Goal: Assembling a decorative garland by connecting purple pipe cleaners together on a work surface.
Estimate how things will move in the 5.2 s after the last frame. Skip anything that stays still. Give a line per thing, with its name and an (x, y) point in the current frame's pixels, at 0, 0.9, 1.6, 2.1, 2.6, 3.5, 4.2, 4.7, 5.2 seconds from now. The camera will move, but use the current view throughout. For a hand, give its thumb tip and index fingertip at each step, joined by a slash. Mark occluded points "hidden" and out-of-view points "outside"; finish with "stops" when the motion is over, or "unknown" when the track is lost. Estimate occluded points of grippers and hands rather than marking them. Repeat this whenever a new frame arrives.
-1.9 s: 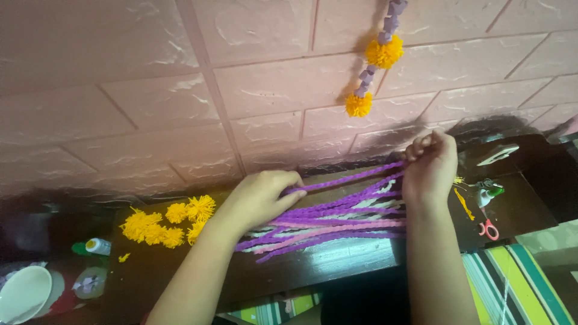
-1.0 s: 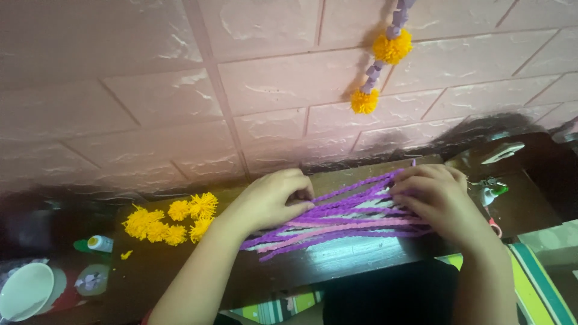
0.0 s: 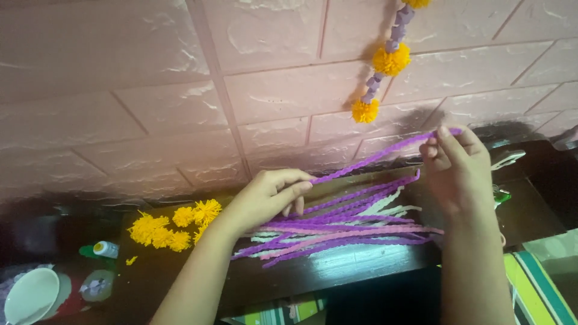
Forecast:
purple twisted pipe cleaner: (370, 160) (321, 212) (325, 214) (324, 193) (315, 206) (318, 203) (313, 200) (317, 191) (306, 201)
left hand: (308, 187)/(320, 185) (332, 206)/(325, 206) (335, 196)/(333, 208) (329, 193)/(326, 194) (329, 190)/(330, 194) (330, 193)/(331, 193) (326, 190)/(325, 197) (323, 190)/(329, 187) (321, 189)/(325, 197)
right hand: (439, 130)/(442, 133) (342, 167)/(344, 191) (342, 170)/(343, 193) (335, 173)/(336, 193) (337, 179)/(334, 192) (341, 174)/(340, 191) (334, 176)/(335, 200) (354, 164)/(344, 192) (338, 186)/(341, 184)

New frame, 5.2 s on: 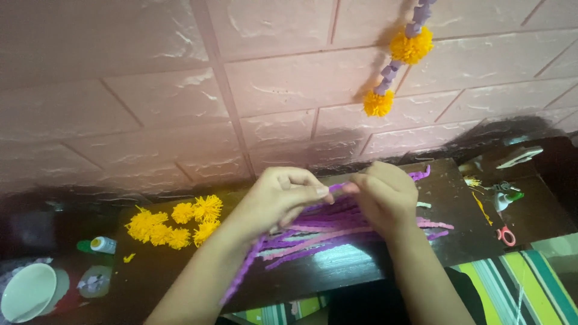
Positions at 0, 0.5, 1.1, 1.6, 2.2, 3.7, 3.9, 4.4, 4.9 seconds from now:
purple twisted pipe cleaner: (309, 201) (319, 194) (313, 178) (322, 195) (323, 197) (328, 187) (327, 182) (325, 194) (330, 183)
left hand: (325, 190)/(330, 198) (314, 189)/(335, 182) (318, 177)/(324, 189) (323, 191)/(338, 181) (325, 191)/(328, 208) (333, 188)/(333, 189) (331, 185)/(333, 187) (320, 195)/(323, 200) (328, 188)/(330, 185)
right hand: (343, 186)/(346, 183) (341, 182)/(341, 195) (358, 166)/(354, 175) (353, 175)/(340, 197) (328, 196)/(335, 204) (345, 168)/(344, 198) (336, 177)/(341, 195) (333, 197)/(327, 192) (339, 177)/(338, 193)

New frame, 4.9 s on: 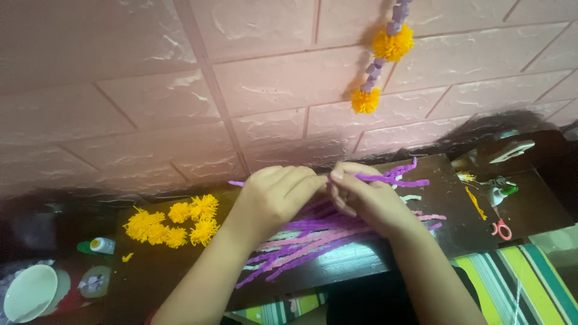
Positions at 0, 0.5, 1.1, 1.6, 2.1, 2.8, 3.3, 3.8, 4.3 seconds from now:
purple twisted pipe cleaner: (323, 181) (324, 182) (334, 173) (336, 177) (351, 184) (347, 192) (351, 181) (358, 182) (351, 201)
right hand: (333, 174)/(332, 190) (326, 181)/(324, 197) (335, 170)/(333, 192) (327, 177)/(324, 190) (332, 176)/(328, 177) (325, 181)/(316, 187) (331, 176)/(331, 194) (336, 177)/(337, 196) (330, 186)/(318, 193)

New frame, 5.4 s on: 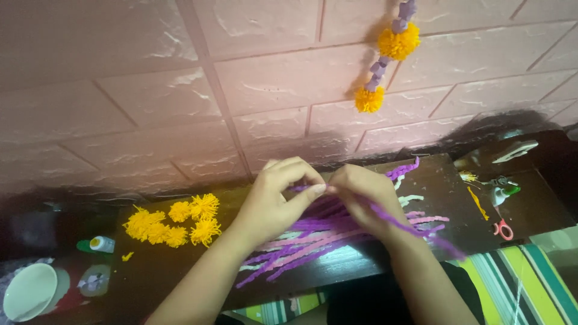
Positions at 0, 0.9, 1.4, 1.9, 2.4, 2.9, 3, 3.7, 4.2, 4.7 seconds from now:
purple twisted pipe cleaner: (372, 207) (379, 187) (379, 196) (380, 176) (368, 216) (380, 179) (379, 178) (374, 218) (385, 178) (387, 206)
right hand: (326, 187)/(322, 194) (330, 180)/(329, 194) (337, 174)/(332, 185) (334, 179)/(336, 195) (328, 187)/(318, 191) (334, 177)/(335, 193) (333, 178)/(335, 194) (333, 184)/(324, 188) (341, 172)/(338, 190) (334, 186)/(327, 201)

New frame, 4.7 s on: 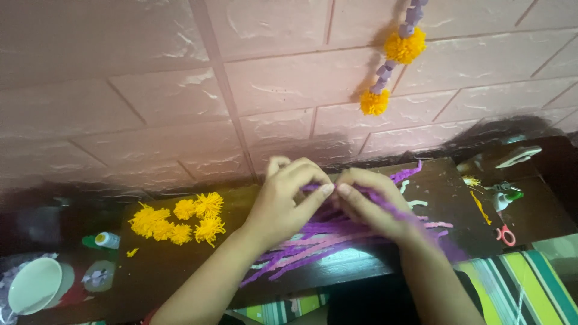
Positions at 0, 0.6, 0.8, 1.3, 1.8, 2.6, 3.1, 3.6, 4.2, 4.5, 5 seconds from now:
purple twisted pipe cleaner: (390, 208) (389, 178) (379, 169) (422, 217) (394, 170) (400, 216) (403, 171) (396, 222) (419, 172) (395, 151) (396, 159)
left hand: (329, 192)/(326, 190) (326, 189)/(328, 189) (330, 189)/(330, 193) (325, 189)/(328, 190) (325, 184)/(324, 181) (328, 191)/(331, 191) (329, 186)/(325, 187) (316, 184)/(320, 188) (325, 189)/(324, 186) (313, 177)/(313, 173) (317, 189)/(318, 185)
right hand: (338, 187)/(331, 202) (343, 174)/(340, 193) (338, 176)/(338, 193) (334, 184)/(328, 186) (342, 170)/(339, 183) (336, 183)/(329, 190) (340, 171)/(339, 186) (332, 185)/(326, 191) (332, 180)/(335, 198) (402, 139)/(391, 144) (461, 126)/(449, 129)

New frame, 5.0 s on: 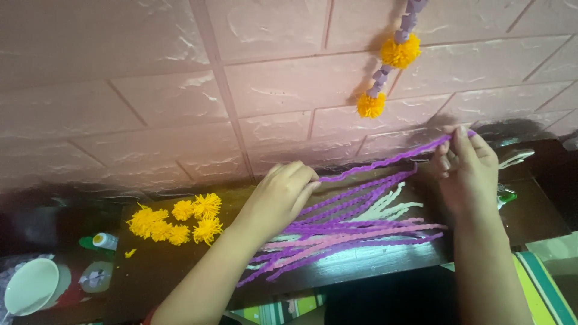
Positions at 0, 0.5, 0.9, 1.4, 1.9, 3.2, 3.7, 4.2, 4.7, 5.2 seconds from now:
purple twisted pipe cleaner: (343, 195) (343, 195) (343, 195) (343, 195) (343, 195) (336, 199) (339, 194) (345, 180) (353, 166) (366, 161)
purple twisted pipe cleaner: (394, 160) (401, 166) (403, 178) (385, 176) (350, 177) (332, 185) (332, 196) stops
left hand: (316, 189)/(317, 185) (324, 191)/(324, 201) (329, 206)/(325, 213) (316, 204)/(314, 212) (287, 202)/(281, 205) (286, 201)/(282, 199) (292, 214)/(290, 206) (314, 202)/(317, 182) (292, 180)/(293, 173) (294, 178)/(290, 177)
right hand: (457, 128)/(446, 131) (498, 133)/(477, 141) (510, 134)/(491, 157) (476, 130)/(461, 146) (415, 152)/(420, 155) (373, 184)/(371, 179) (386, 170)/(386, 167) (389, 168)/(391, 165) (412, 160)/(417, 154) (447, 145)/(456, 135)

